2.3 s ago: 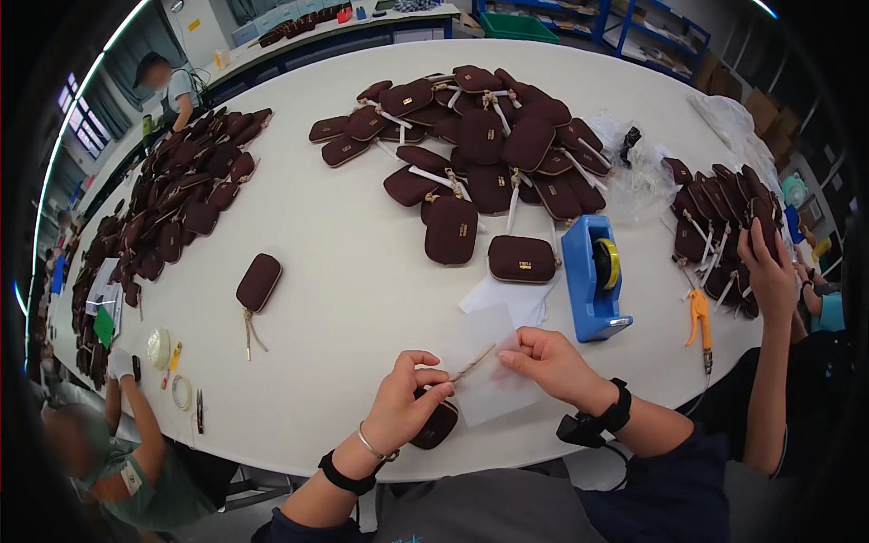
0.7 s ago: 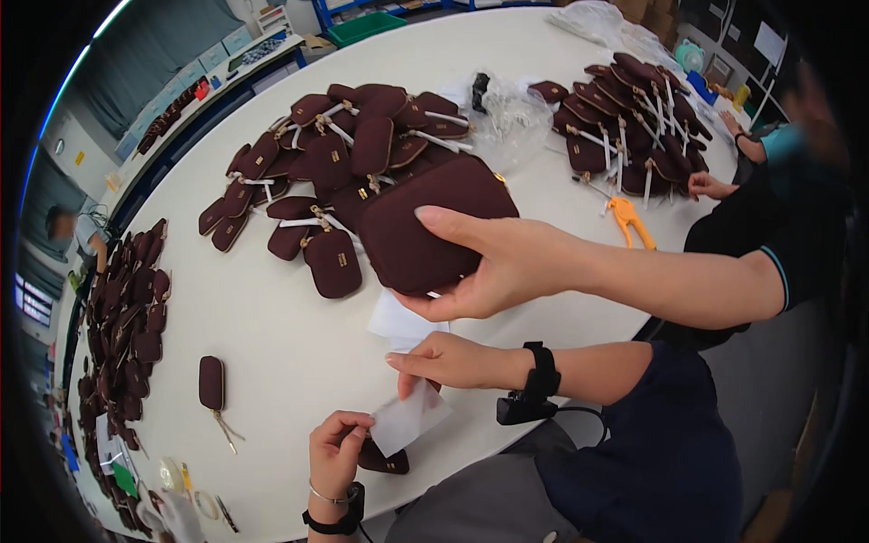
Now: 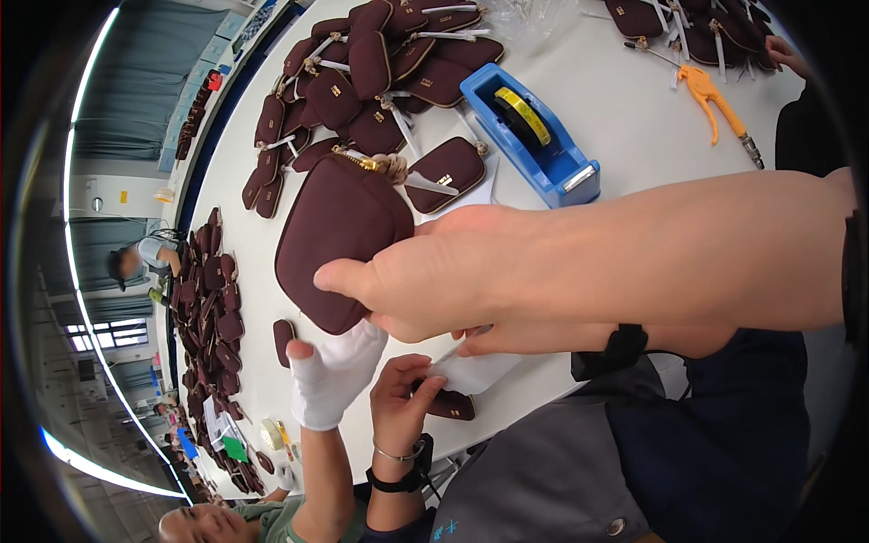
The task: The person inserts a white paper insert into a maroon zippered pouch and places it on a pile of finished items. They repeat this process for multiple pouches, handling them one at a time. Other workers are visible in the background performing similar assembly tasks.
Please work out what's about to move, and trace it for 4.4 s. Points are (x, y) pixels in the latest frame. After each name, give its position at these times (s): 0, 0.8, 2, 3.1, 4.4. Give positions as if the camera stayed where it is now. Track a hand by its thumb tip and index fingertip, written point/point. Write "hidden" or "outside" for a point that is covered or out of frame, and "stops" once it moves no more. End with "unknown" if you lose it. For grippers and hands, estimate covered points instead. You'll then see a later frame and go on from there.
white tissue paper sheet: (472, 369) (484, 365) (457, 358) (464, 353) (464, 356)
left hand: (439, 378)/(424, 361) (452, 384)/(444, 358) (431, 373)/(423, 371) (423, 357)/(425, 349) (439, 352)/(448, 346)
right hand: (485, 370)/(484, 357) (468, 355)/(470, 348) (461, 345)/(451, 334) (461, 342)/(459, 333) (470, 319)/(440, 319)

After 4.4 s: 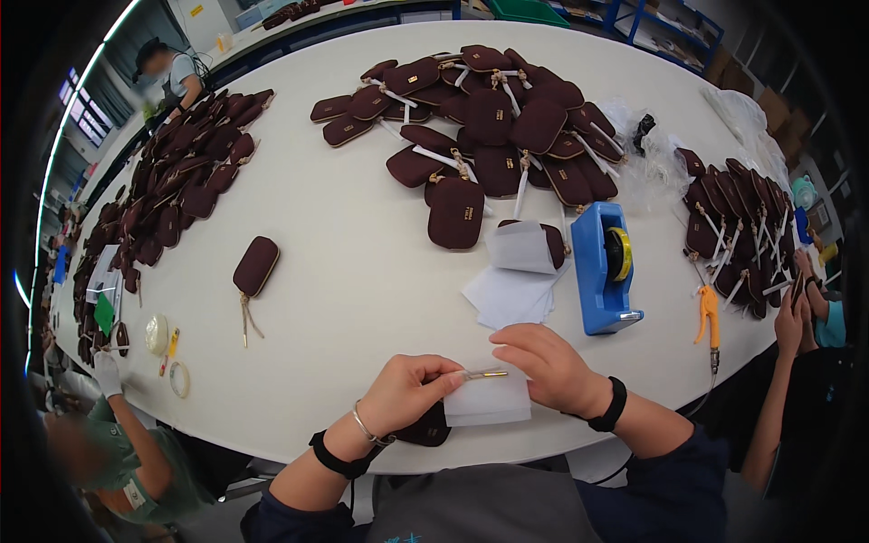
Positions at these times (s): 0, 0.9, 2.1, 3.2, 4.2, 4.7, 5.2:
maroon zippered pouch: (425, 422) (433, 417) (417, 390) (414, 374) (446, 404) (438, 382) (427, 405)
white tissue paper sheet: (486, 392) (478, 388) (466, 399) stops
left hand: (460, 378)/(463, 377) (446, 391)/(453, 381) (443, 410)/(434, 409) (437, 411)/(439, 401) (436, 408)/(432, 405) (433, 405)/(435, 392) (444, 405)/(447, 403)
right hand: (513, 365)/(497, 352) (487, 382)/(488, 376) (481, 413)/(493, 400) (496, 402)/(497, 396) (492, 408)/(503, 403) (488, 404)/(494, 400) (490, 400)/(480, 385)

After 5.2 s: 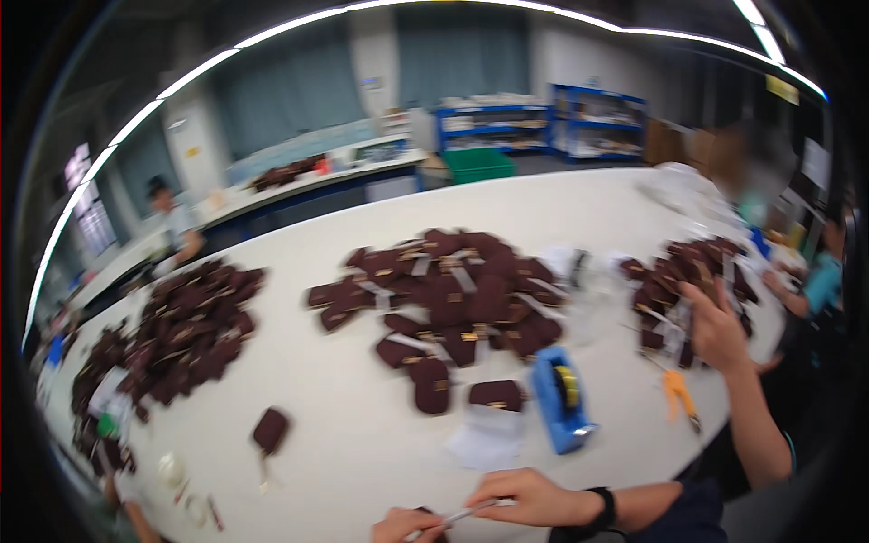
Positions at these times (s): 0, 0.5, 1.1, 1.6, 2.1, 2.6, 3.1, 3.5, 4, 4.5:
maroon zippered pouch: (430, 525) (431, 520) (432, 513) (437, 517) (436, 532) (437, 533) (436, 529) (452, 525) (462, 525) (462, 525)
white tissue paper sheet: (459, 516) (462, 515) (467, 513) (469, 517) (465, 508) (462, 505) (465, 502) (496, 498) (500, 504) (496, 508)
left hand: (444, 525)/(446, 523) (448, 525)/(446, 525) (452, 527)/(450, 519) (455, 529)/(459, 517) (441, 520)/(447, 523) (439, 516)/(444, 522) (444, 513)/(449, 518) (471, 512)/(474, 514) (483, 514)/(483, 515) (483, 515)/(482, 517)
right hand: (478, 516)/(469, 507) (475, 511)/(476, 509) (484, 514)/(481, 513) (484, 517)/(483, 510) (586, 429)/(584, 426) (601, 422)/(599, 426) (602, 440)/(607, 444) (523, 492)/(512, 494) (501, 502)/(500, 496) (507, 512)/(504, 499)

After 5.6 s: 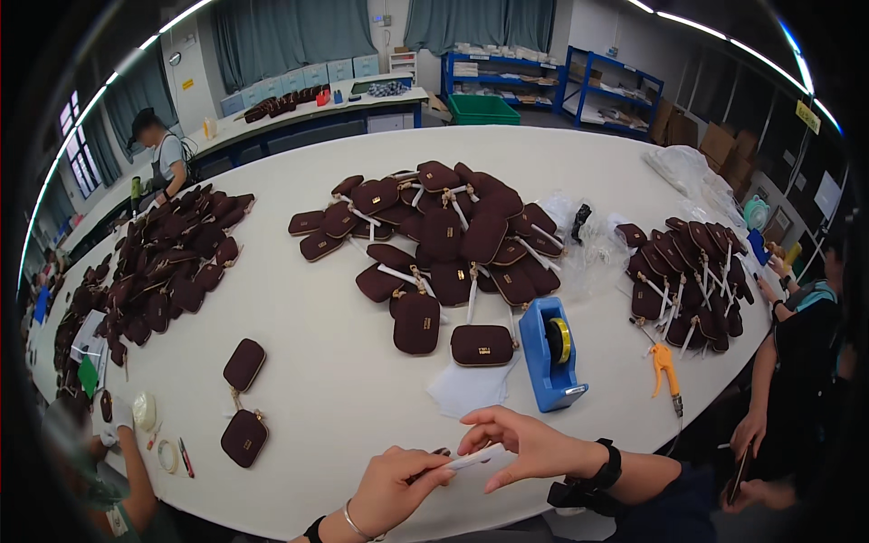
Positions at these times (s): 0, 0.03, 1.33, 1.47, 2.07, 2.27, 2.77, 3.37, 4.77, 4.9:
maroon zippered pouch: (429, 464) (427, 465) (401, 268) stops
white tissue paper sheet: (472, 459) (470, 454) (467, 237) (466, 245) stops
maroon zippered pouch: (243, 437) (243, 437) (250, 424) (249, 431) (309, 490) (315, 489) (333, 503) (340, 499) (411, 421) (420, 378)
left hand: (445, 473)/(445, 472) (444, 469)/(444, 468) (259, 415)/(247, 403) (271, 423)/(251, 409) (320, 462)/(305, 442) (342, 471)/(325, 459) (342, 463)/(334, 461) (330, 456)/(334, 443) (333, 397)/(325, 389) (285, 383)/(274, 374)
right hand: (477, 487)/(460, 427) (474, 487)/(459, 427) (452, 257)/(466, 244) (453, 293)/(477, 261) (473, 400)/(484, 389) (474, 400)/(486, 394) (490, 375)/(499, 372) (487, 365)/(489, 364) (433, 403)/(424, 366) (446, 364)/(446, 330)

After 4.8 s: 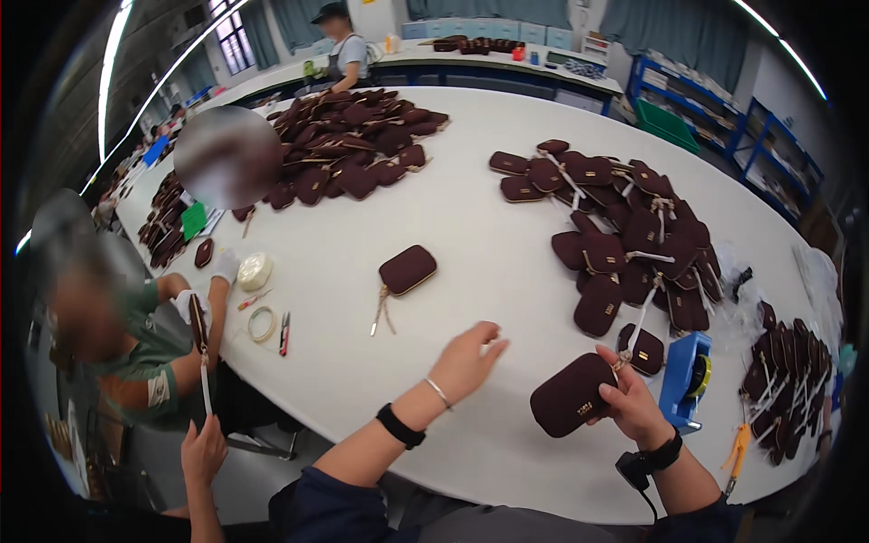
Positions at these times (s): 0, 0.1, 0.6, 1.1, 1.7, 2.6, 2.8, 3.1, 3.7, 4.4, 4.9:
maroon zippered pouch: (573, 395) (598, 359) (643, 251) (631, 266) stops
maroon zippered pouch: (407, 269) (407, 269) (406, 274) (417, 301) (415, 299) (501, 426) (508, 437) (510, 443) (535, 449) (545, 448) (543, 446)
white tissue paper sheet: hidden hidden hidden hidden (602, 383) (594, 377) (564, 397) (564, 404) (586, 427) (606, 429) (601, 432)
left hand: (503, 343)/(494, 331) (448, 309)/(438, 295) (394, 306)/(377, 273) (431, 345)/(436, 331) (436, 328)/(441, 324) (511, 381)/(519, 386) (527, 386)/(536, 399) (533, 403)/(532, 407) (541, 429)/(546, 421) (540, 431)/(546, 422) (546, 439)/(552, 433)
right hand: (601, 387)/(599, 349) (627, 356)/(628, 325) (656, 270)/(644, 272) (628, 363)/(632, 352) (601, 386)/(611, 390) (597, 404)/(602, 403) (565, 429)/(576, 426) (574, 422)/(586, 396) (600, 425)/(594, 422) (623, 424)/(611, 422) (617, 427)/(605, 423)

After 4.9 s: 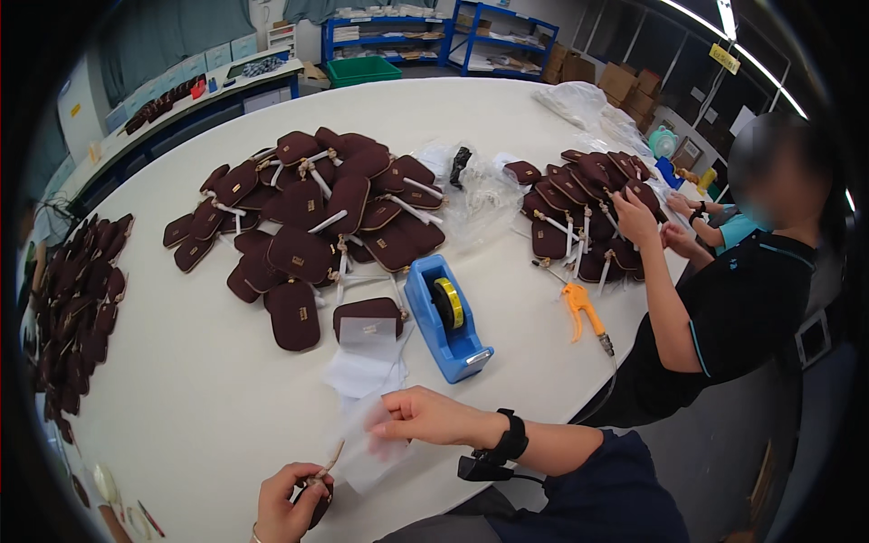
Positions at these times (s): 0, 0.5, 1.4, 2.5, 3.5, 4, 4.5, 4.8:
maroon zippered pouch: (312, 500) (317, 487) (321, 488) (298, 466) (338, 492) (334, 484) stops
white tissue paper sheet: (369, 443) (366, 433) (384, 464) (375, 469) (373, 469) (376, 468) (372, 459) (372, 456)
left hand: (322, 483)/(324, 474) (338, 483)/(332, 453) (343, 481)/(348, 474) (337, 486)/(343, 476) (344, 474)/(345, 465) (347, 470)/(342, 465) (338, 463)/(330, 454) (340, 464)/(333, 450)
right hand: (380, 428)/(370, 430) (384, 423)/(369, 419) (376, 423)/(373, 437) (381, 462)/(374, 450) (380, 466)/(373, 453) (377, 464)/(370, 452) (378, 452)/(372, 442) (373, 446)/(369, 440)

